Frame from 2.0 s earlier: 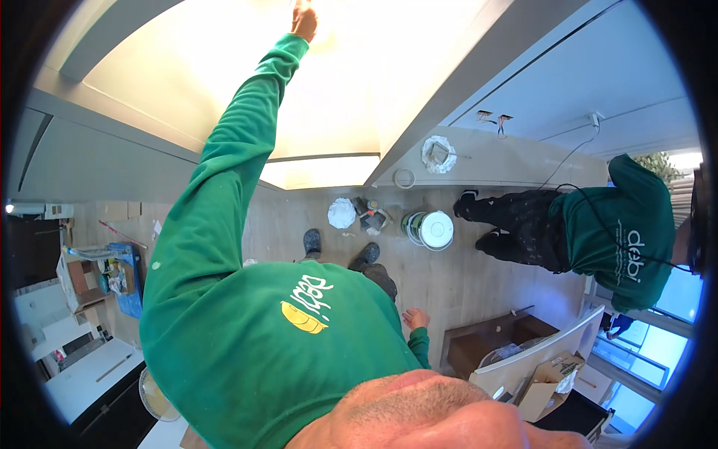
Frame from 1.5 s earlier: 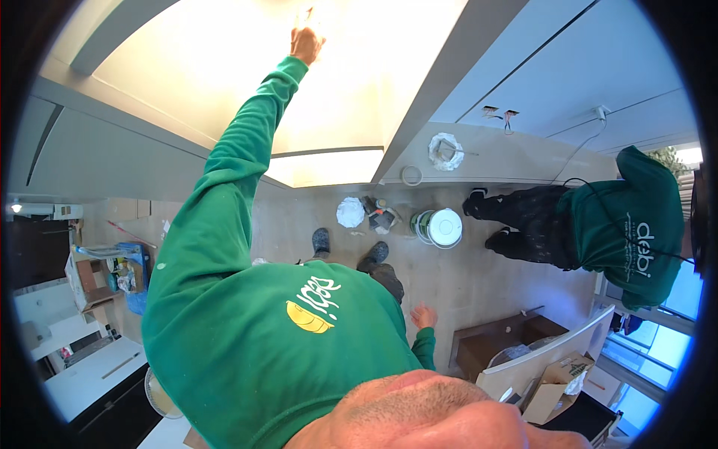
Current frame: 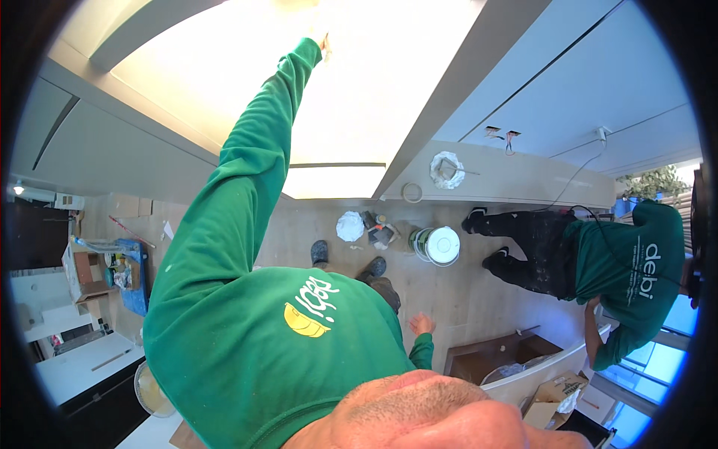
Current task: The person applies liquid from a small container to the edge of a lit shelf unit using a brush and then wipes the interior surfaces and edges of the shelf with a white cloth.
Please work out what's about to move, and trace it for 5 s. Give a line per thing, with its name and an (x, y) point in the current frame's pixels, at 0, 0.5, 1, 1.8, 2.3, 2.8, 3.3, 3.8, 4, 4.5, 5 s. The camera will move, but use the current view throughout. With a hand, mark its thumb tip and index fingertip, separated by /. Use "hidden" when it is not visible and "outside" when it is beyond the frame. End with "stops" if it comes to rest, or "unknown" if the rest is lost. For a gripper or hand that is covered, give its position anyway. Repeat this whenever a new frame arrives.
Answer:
white cloth: (324, 45) (326, 44) (325, 32) (308, 28) (347, 189) (352, 98) (352, 48) (352, 68) (352, 77) hidden hidden
left hand: (336, 30)/(331, 32) (336, 23)/(331, 27) (329, 22)/(335, 34) (322, 19)/(335, 26) (337, 140)/(340, 138) (315, 120)/(305, 125) (320, 126)/(309, 134) stops
right hand: (419, 312)/(417, 311) (411, 312)/(411, 309) (409, 316)/(407, 315) (412, 315)/(409, 314) (381, 200)/(378, 184) (346, 60)/(354, 60) (338, 21)/(339, 28) (346, 16)/(347, 21) (342, 58)/(343, 62) (341, 44)/(340, 50) (347, 36)/(347, 47)

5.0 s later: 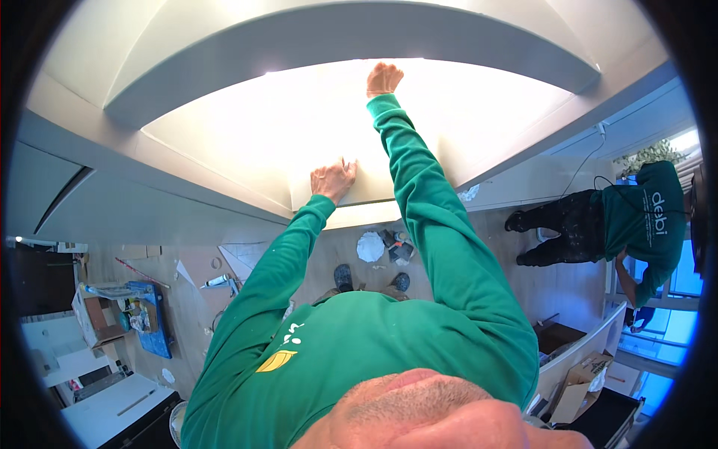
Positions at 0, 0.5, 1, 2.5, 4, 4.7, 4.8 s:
white cloth: hidden hidden (376, 84) (386, 69) (379, 62) (374, 74) (375, 73)
right hand: (371, 64)/(371, 76) (361, 57)/(368, 74) (368, 73)/(375, 89) (374, 56)/(380, 55) (365, 54)/(370, 58) (368, 63)/(368, 72) (368, 64)/(368, 72)

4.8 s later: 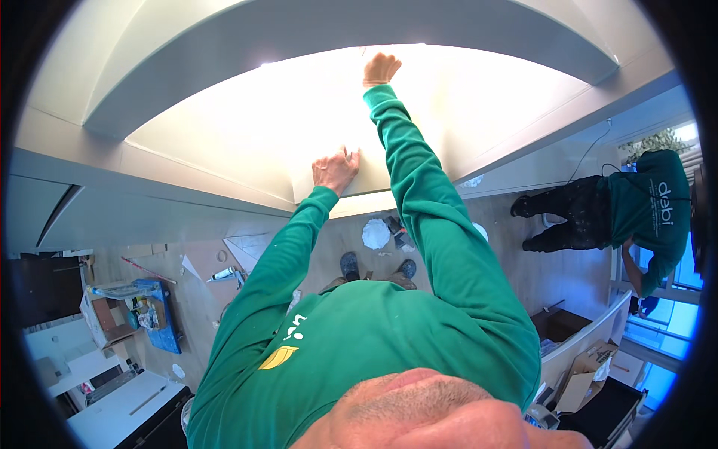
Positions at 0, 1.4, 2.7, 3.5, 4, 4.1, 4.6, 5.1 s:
white cloth: (376, 58) hidden (334, 58) (353, 51) (382, 45) (384, 57) (378, 122) (390, 202)
left hand: (357, 152)/(344, 160) (348, 156)/(339, 160) (354, 155)/(347, 160) (371, 151)/(363, 157) (359, 151)/(349, 156) (363, 151)/(352, 153) (354, 151)/(345, 158) (374, 162)/(371, 145)
right hand: (368, 49)/(369, 58) (352, 14)/(357, 16) (318, 54)/(317, 55) (329, 54)/(333, 57) (372, 35)/(373, 43) (377, 51)/(376, 58) (383, 87)/(386, 88) (403, 170)/(404, 156)

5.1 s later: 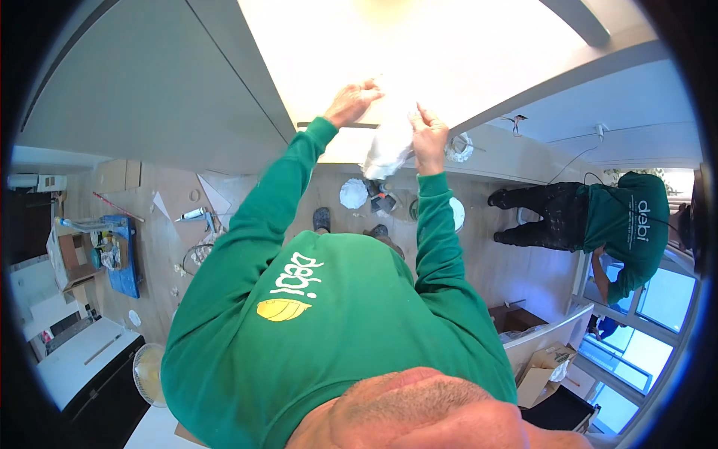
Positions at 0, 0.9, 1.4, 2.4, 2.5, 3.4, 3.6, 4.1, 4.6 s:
white cloth: (389, 140) (372, 73) (359, 100) (428, 118) (453, 128) (402, 133) (339, 160) (347, 201) (266, 208)
left hand: (382, 100)/(382, 86) (378, 62)/(380, 63) (370, 86)/(366, 88) (426, 88)/(427, 85) (454, 96)/(456, 94) (401, 97)/(405, 98) (320, 140)/(338, 141) (351, 206)/(353, 191) (271, 204)/(270, 197)
right hand: (410, 110)/(413, 100) (439, 266)/(439, 264) (422, 299)/(419, 297) (434, 280)/(432, 278) (441, 276)/(440, 274) (434, 279)/(433, 277) (431, 264)/(431, 262) (406, 231)/(415, 219) (337, 143)/(365, 116)

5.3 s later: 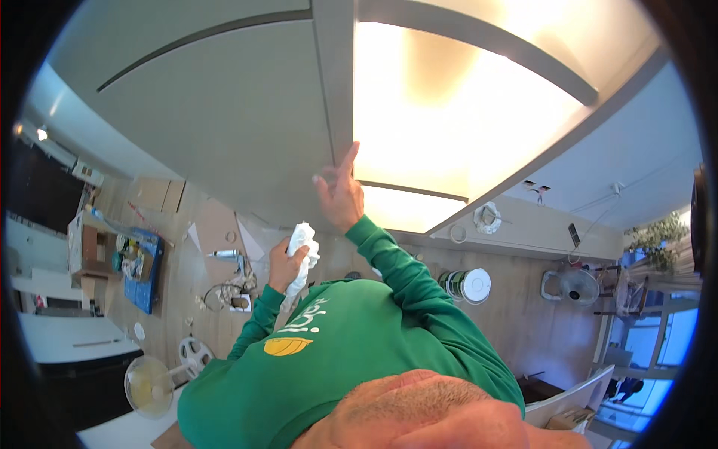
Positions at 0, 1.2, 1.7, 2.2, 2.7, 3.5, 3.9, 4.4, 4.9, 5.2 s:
white cloth: (301, 254) outside (538, 38) (570, 111) (538, 243) (521, 239) (523, 242) (508, 235) (550, 224) (593, 202)
right hand: (319, 181)/(360, 145) (450, 153)/(459, 132) (467, 270)/(465, 265) (493, 253)/(491, 244) (570, 257)/(565, 228) (550, 239)/(542, 219) (549, 248)/(536, 229) (530, 237)/(519, 222) (569, 230)/(556, 207) (596, 218)/(569, 177)

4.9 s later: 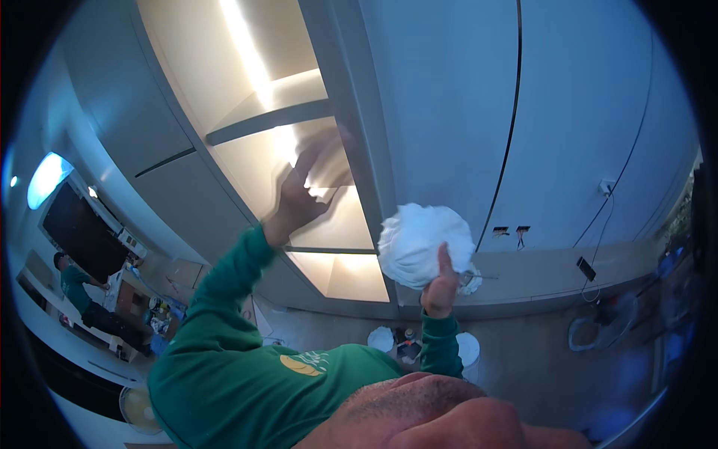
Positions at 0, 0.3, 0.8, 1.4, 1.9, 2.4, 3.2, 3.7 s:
white cloth: (424, 244) (367, 187) (312, 40) (311, 58) (354, 176) (368, 234) (361, 151) (380, 290)
left hand: (351, 169)/(335, 125) (363, 199)/(364, 175) (303, 47)/(321, 32) (328, 27)/(336, 8) (343, 185)/(356, 172) (360, 236)/(362, 218) (362, 138)/(345, 144) (374, 259)/(381, 271)
right hand: (446, 243)/(438, 227) (403, 203)/(367, 181) (389, 220)/(381, 215) (377, 235)/(370, 236) (419, 279)/(413, 279) (422, 290)/(418, 290) (408, 272)/(404, 271) (408, 295)/(403, 293)

